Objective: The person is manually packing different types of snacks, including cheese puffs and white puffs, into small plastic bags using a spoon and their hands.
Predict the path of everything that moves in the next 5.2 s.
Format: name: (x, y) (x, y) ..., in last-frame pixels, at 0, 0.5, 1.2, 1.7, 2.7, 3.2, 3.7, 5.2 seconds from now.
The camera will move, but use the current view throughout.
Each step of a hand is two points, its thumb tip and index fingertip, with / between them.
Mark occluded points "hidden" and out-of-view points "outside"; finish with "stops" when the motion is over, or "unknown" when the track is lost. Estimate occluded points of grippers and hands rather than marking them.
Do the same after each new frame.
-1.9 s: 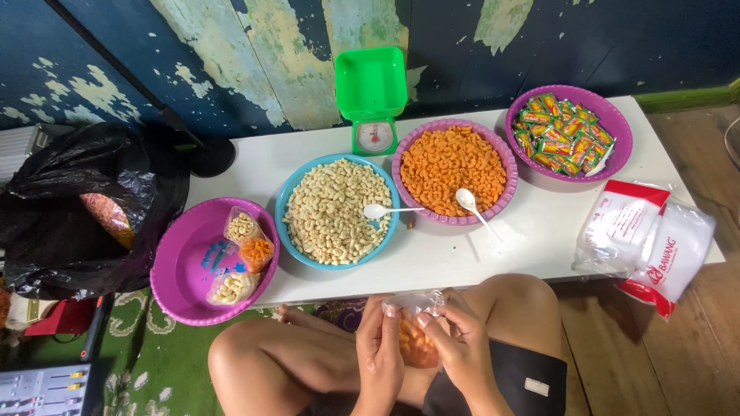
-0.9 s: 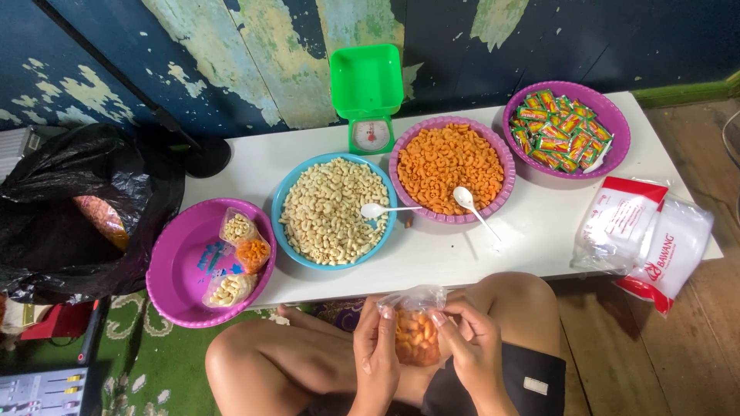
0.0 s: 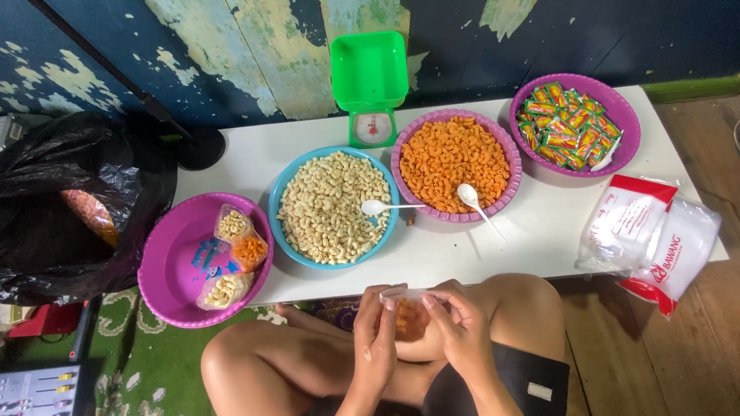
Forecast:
small clear bag of orange cheese puffs: (409, 317) (390, 278) (392, 276) (396, 276) (396, 270) (395, 270) (396, 269) (389, 277)
white plastic spoon: (478, 208) (478, 208) (478, 208) (478, 208) (506, 193) (499, 194) (498, 196) (419, 275)
left hand: (390, 300)/(410, 296) (371, 278)/(368, 264) (376, 278)/(378, 271) (379, 278)/(378, 269) (381, 275)/(381, 268) (381, 276)/(381, 269) (381, 276)/(382, 269) (373, 271)/(377, 273)
right hand: (426, 299)/(417, 298) (405, 267)/(399, 273) (407, 271)/(406, 266) (464, 234)/(473, 219) (523, 200)/(516, 193) (515, 202)/(505, 195) (519, 202)/(508, 196) (448, 292)/(433, 284)

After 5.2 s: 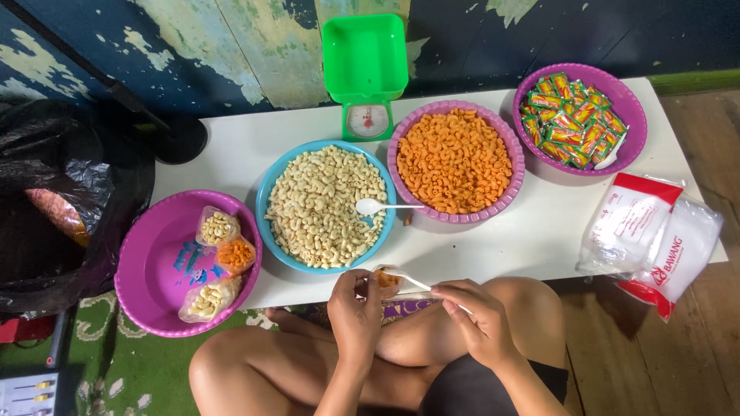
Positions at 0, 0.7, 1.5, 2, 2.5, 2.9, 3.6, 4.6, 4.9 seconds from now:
small clear bag of orange cheese puffs: (386, 283) (390, 279) (395, 315) (404, 339) (409, 355) (407, 357) (414, 343) (408, 337) (406, 337)
white plastic spoon: (419, 284) (483, 197) (482, 204) stops
left hand: (369, 278)/(373, 279) (372, 282)/(377, 282) (376, 306)/(381, 307) (353, 331)/(367, 313) (398, 333)/(390, 347) (388, 325)/(388, 327) (403, 318)/(406, 319) (403, 314)/(400, 315) (401, 316)/(400, 316)
right hand: (448, 301)/(432, 292) (489, 211)/(490, 204) (423, 313)/(423, 263) (425, 311)/(408, 308) (424, 328)/(406, 320) (420, 317)/(404, 311) (429, 312)/(412, 306) (418, 319)/(416, 311) (406, 322)/(408, 308)

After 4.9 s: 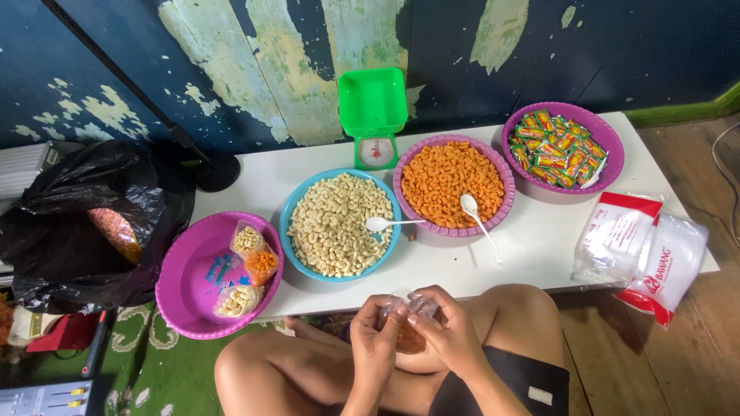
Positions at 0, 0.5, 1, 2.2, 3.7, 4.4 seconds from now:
small clear bag of orange cheese puffs: (409, 328) (414, 324) (413, 323) (412, 303) (401, 281) (397, 274)
left hand: (404, 308)/(403, 309) (404, 309)/(402, 307) (414, 310)/(414, 303) (396, 300)/(384, 292) (391, 279)/(390, 279) (381, 275)/(383, 279)
right hand: (409, 315)/(411, 304) (421, 305)/(413, 304) (426, 304)/(417, 306) (429, 293)/(424, 297) (414, 276)/(414, 265) (468, 243)/(475, 227)

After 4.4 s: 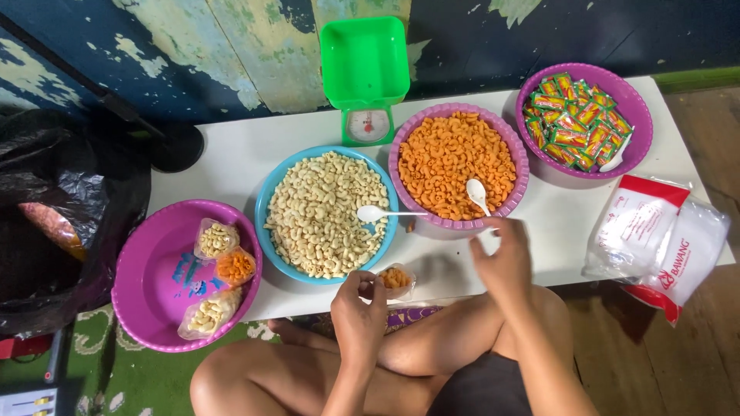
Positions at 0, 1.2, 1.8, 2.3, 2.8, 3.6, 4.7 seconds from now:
white plastic spoon: (484, 207) (502, 198) (503, 197) (503, 200) (510, 201) (515, 205) (447, 278)
right hand: (475, 239)/(483, 223) (526, 207)/(516, 200) (528, 206)/(518, 200) (529, 208)/(518, 203) (534, 209)/(524, 203) (542, 212)/(533, 208) (484, 279)/(471, 277)

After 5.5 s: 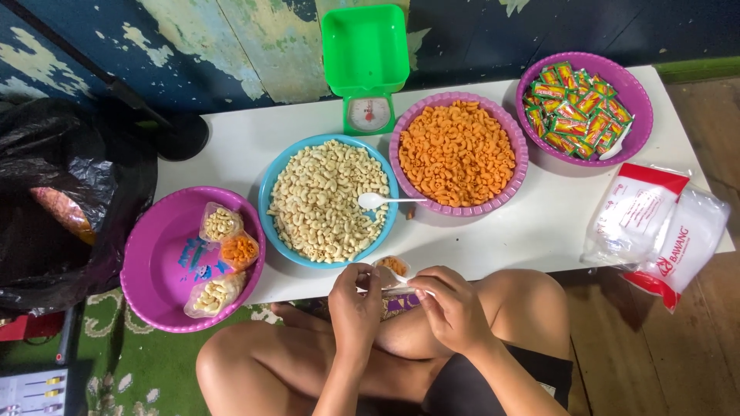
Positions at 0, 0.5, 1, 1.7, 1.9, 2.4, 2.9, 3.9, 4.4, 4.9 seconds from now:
small clear bag of orange cheese puffs: (391, 272) (389, 275) (388, 276) (388, 275) (388, 274) (384, 273) (373, 265) (374, 259) stops
white plastic spoon: (410, 283) (408, 278) (410, 275) (406, 275) (404, 275) (407, 277) (420, 269) (486, 218) (502, 203) (484, 197)
left hand: (374, 273)/(375, 277) (372, 275)/(374, 275) (372, 277)/(374, 277) (372, 277)/(374, 279) (372, 280)/(376, 279) (372, 275)/(375, 275) (355, 256)/(358, 257) (354, 257)/(346, 252) (440, 199)/(441, 191) (439, 166)/(441, 167)
right hand: (419, 289)/(408, 284) (422, 284)/(412, 281) (427, 282)/(416, 279) (414, 282)/(407, 283) (416, 286)/(407, 283) (417, 285)/(408, 282) (451, 284)/(437, 276) (514, 234)/(504, 224) (526, 212)/(516, 204) (503, 203)/(493, 197)

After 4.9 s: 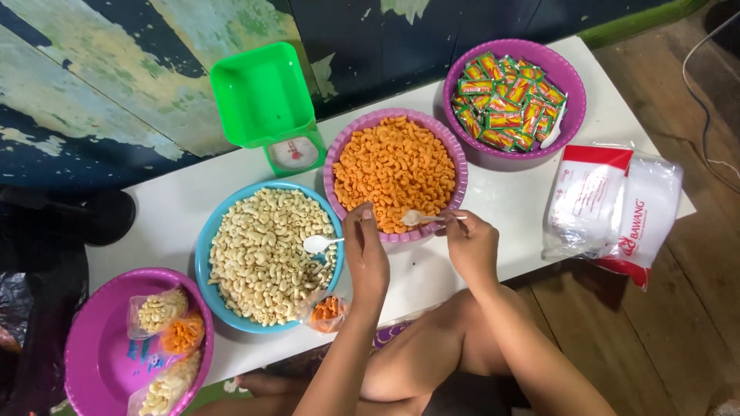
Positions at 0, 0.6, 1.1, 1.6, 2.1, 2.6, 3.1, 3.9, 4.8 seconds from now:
small clear bag of orange cheese puffs: (325, 312) (325, 312) (325, 312) (325, 312) (325, 312) (333, 317) (331, 334) stops
white plastic spoon: (430, 218) (436, 214) (427, 214) (436, 219) (378, 271) (346, 315) (349, 340) (340, 345) (338, 339)
left hand: (364, 209)/(372, 204) (358, 214)/(369, 210) (355, 215)/(368, 211) (341, 217)/(360, 214) (249, 303)/(272, 286) (316, 303)/(305, 297) (314, 336)/(319, 334) (315, 343)/(319, 339) (314, 345)/(317, 339)
right hand: (450, 220)/(439, 216) (464, 218)/(453, 211) (456, 218)/(445, 212) (467, 220)/(456, 214) (415, 262)/(402, 257) (371, 310)/(349, 312) (367, 349)/(356, 340) (359, 354)/(347, 350) (359, 354)/(347, 348)

